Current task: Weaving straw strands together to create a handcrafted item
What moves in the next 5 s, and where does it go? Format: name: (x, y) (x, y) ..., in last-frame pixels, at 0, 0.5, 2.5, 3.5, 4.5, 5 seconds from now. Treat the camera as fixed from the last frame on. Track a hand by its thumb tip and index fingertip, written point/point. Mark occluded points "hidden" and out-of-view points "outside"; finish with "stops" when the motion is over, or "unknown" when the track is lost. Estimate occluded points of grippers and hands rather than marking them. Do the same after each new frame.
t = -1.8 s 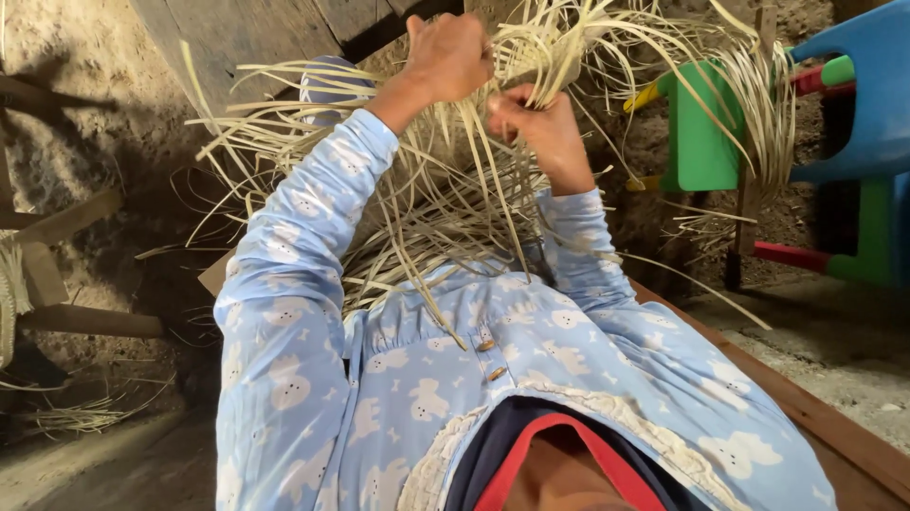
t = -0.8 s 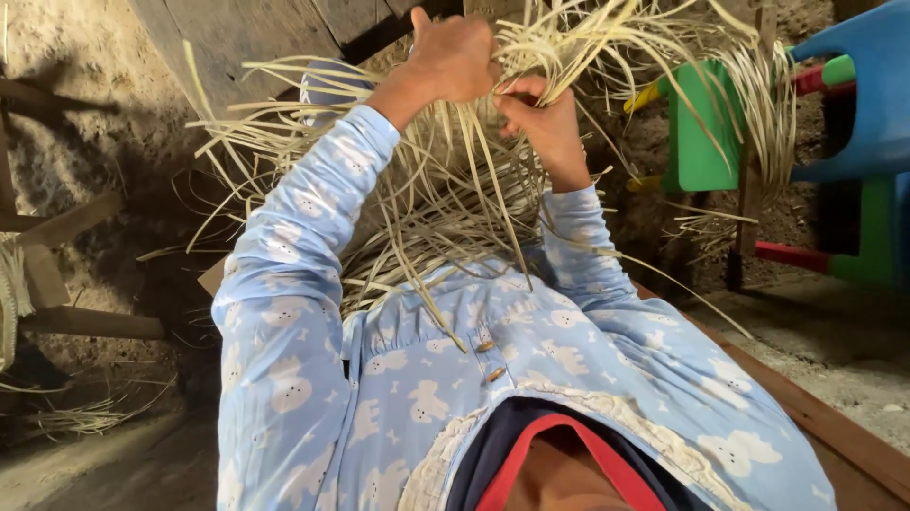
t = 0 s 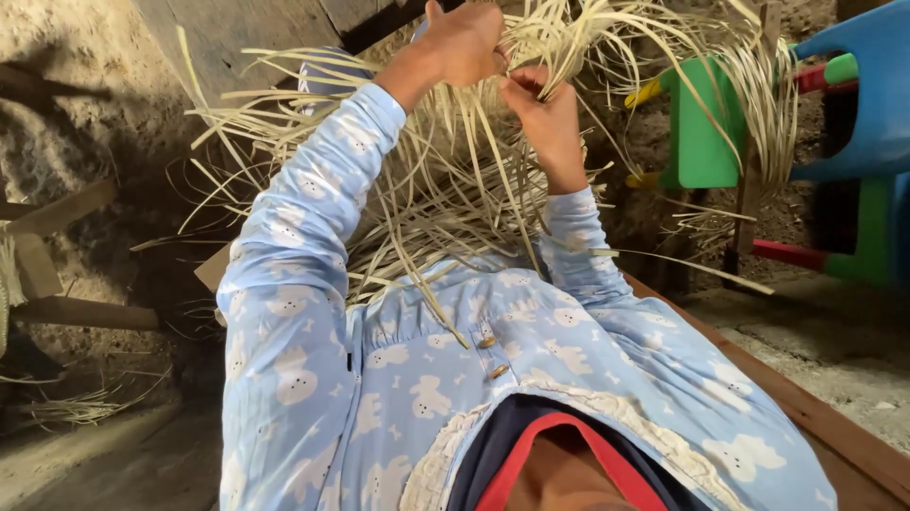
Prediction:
partly woven straw piece with loose strands: (452, 125) (453, 128) (440, 124) (426, 136) (441, 116) (426, 125)
left hand: (499, 56)/(483, 59) (503, 83)/(490, 70) (451, 49)/(473, 67) (530, 27)/(506, 15) (536, 12)/(530, 17) unknown
right hand: (504, 83)/(503, 86) (552, 34)/(550, 46) outside (490, 90)/(496, 78) outside (622, 115)/(607, 94)

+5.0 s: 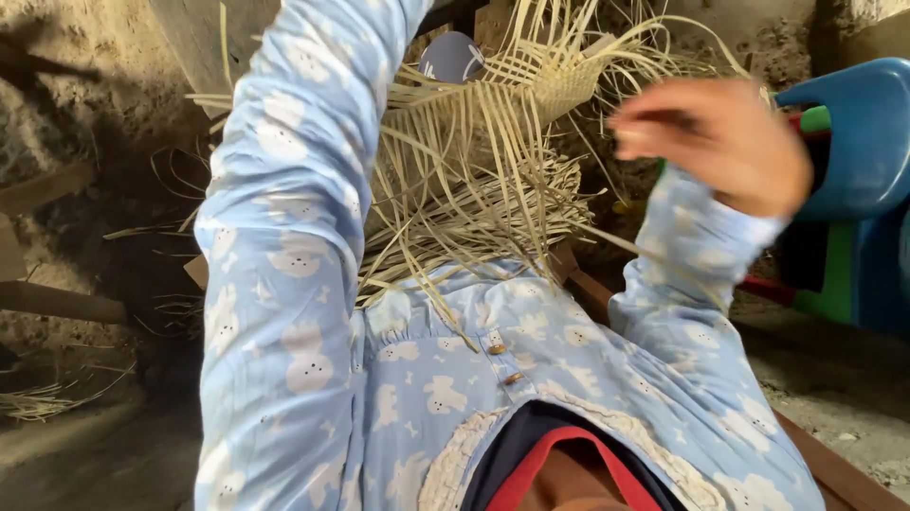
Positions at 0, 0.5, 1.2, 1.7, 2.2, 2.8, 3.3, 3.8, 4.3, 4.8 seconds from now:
partly woven straw piece with loose strands: (433, 138) (417, 146) (398, 149) (410, 146) (415, 144) (445, 134) (452, 142) (441, 152) (421, 146) (414, 144)
right hand: (627, 145)/(613, 124) (535, 76)/(522, 76) (531, 98)/(533, 97) (536, 82)/(534, 79) (533, 64)/(517, 69) (529, 93)/(530, 90) (576, 55)/(574, 65) (555, 70)/(550, 71) (523, 91)/(523, 78) (525, 92)/(522, 79)

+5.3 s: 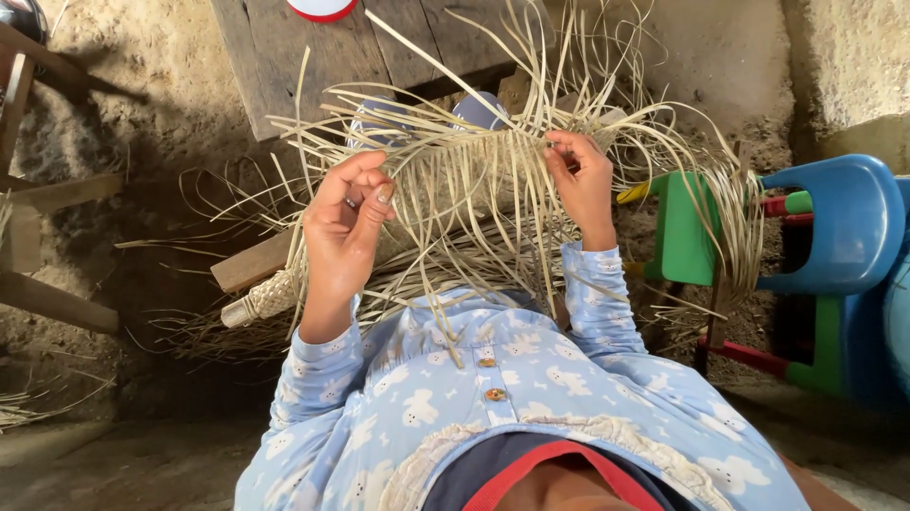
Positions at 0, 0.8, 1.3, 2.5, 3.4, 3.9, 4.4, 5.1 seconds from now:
partly woven straw piece with loose strands: (448, 180) (452, 178) (432, 166) (455, 166) (428, 167) (447, 170) (470, 180) (466, 176)
left hand: (386, 188)/(381, 156) (425, 192)/(425, 159) (466, 205)/(474, 177) (555, 138)/(556, 137) (500, 150)/(505, 152) (258, 45)/(241, 12) (524, 120)/(491, 129) (510, 123)/(496, 131)
right hand: (552, 147)/(551, 135) (543, 150)/(545, 133) (552, 140)/(550, 127) (573, 136)/(566, 136) (561, 143)/(564, 147) (556, 141)/(560, 153) (586, 122)/(574, 113) (550, 109)/(550, 89)

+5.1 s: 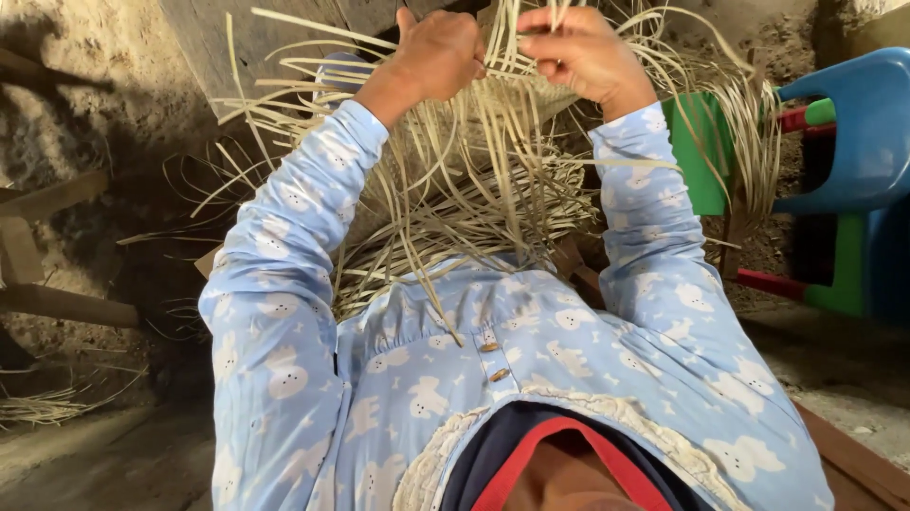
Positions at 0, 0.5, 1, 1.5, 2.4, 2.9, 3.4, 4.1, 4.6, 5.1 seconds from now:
left hand: (485, 68)/(468, 81) (463, 59)/(458, 81) (466, 58)/(461, 73) (452, 54)/(444, 82) (466, 64)/(440, 80) (470, 63)/(451, 82) (466, 64)/(446, 83) (472, 65)/(458, 91) (480, 62)/(460, 78) (487, 70)/(459, 79)

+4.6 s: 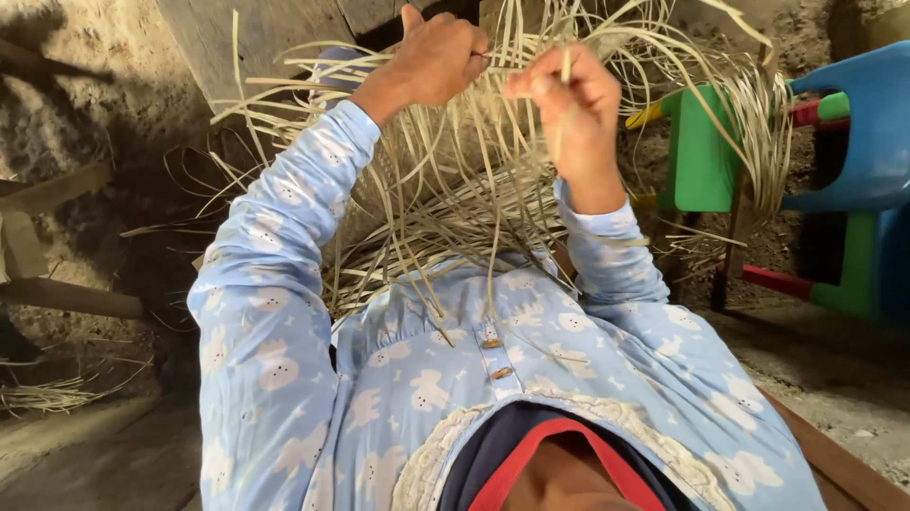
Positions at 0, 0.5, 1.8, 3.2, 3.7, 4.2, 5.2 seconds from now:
left hand: (480, 53)/(459, 70) (487, 61)/(457, 71) (501, 72)/(474, 74) (498, 78)/(476, 78) (497, 71)/(483, 81) (510, 75)/(482, 69) (504, 57)/(475, 53)
right hand: (526, 74)/(520, 74) (493, 87)/(486, 100) (489, 99)/(495, 89) (591, 0)/(587, 5) (515, 57)/(515, 59) (496, 94)/(495, 100) (503, 83)/(502, 83)

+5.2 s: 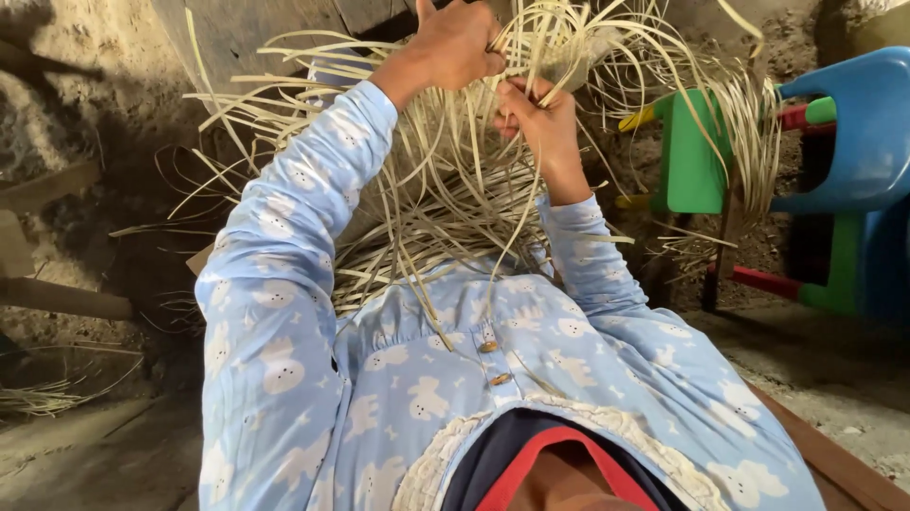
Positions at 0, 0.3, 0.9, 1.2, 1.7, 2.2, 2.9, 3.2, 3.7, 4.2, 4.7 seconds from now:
partly woven straw piece with loose strands: (444, 135) (453, 137) (455, 136) (454, 132) (458, 130) (462, 135) (461, 129) (456, 124) (462, 130) (462, 125) (470, 129)
left hand: (502, 61)/(474, 56) (506, 78)/(484, 81) (505, 71)/(480, 69) (507, 62)/(480, 61) (499, 58)/(487, 54) (507, 74)/(497, 76) (513, 73)/(496, 63) (513, 57)/(493, 52) (517, 61)/(499, 58) (519, 51)/(499, 51) (525, 72)/(503, 62)
right hand: (502, 87)/(500, 87) (528, 57)/(527, 65) (522, 63)/(523, 61) (506, 97)/(504, 101) (551, 69)/(542, 73) (533, 71)/(533, 74) (525, 52)/(527, 54) (522, 85)/(521, 100) (518, 94)/(514, 96) (535, 81)/(527, 90) (559, 43)/(561, 51)

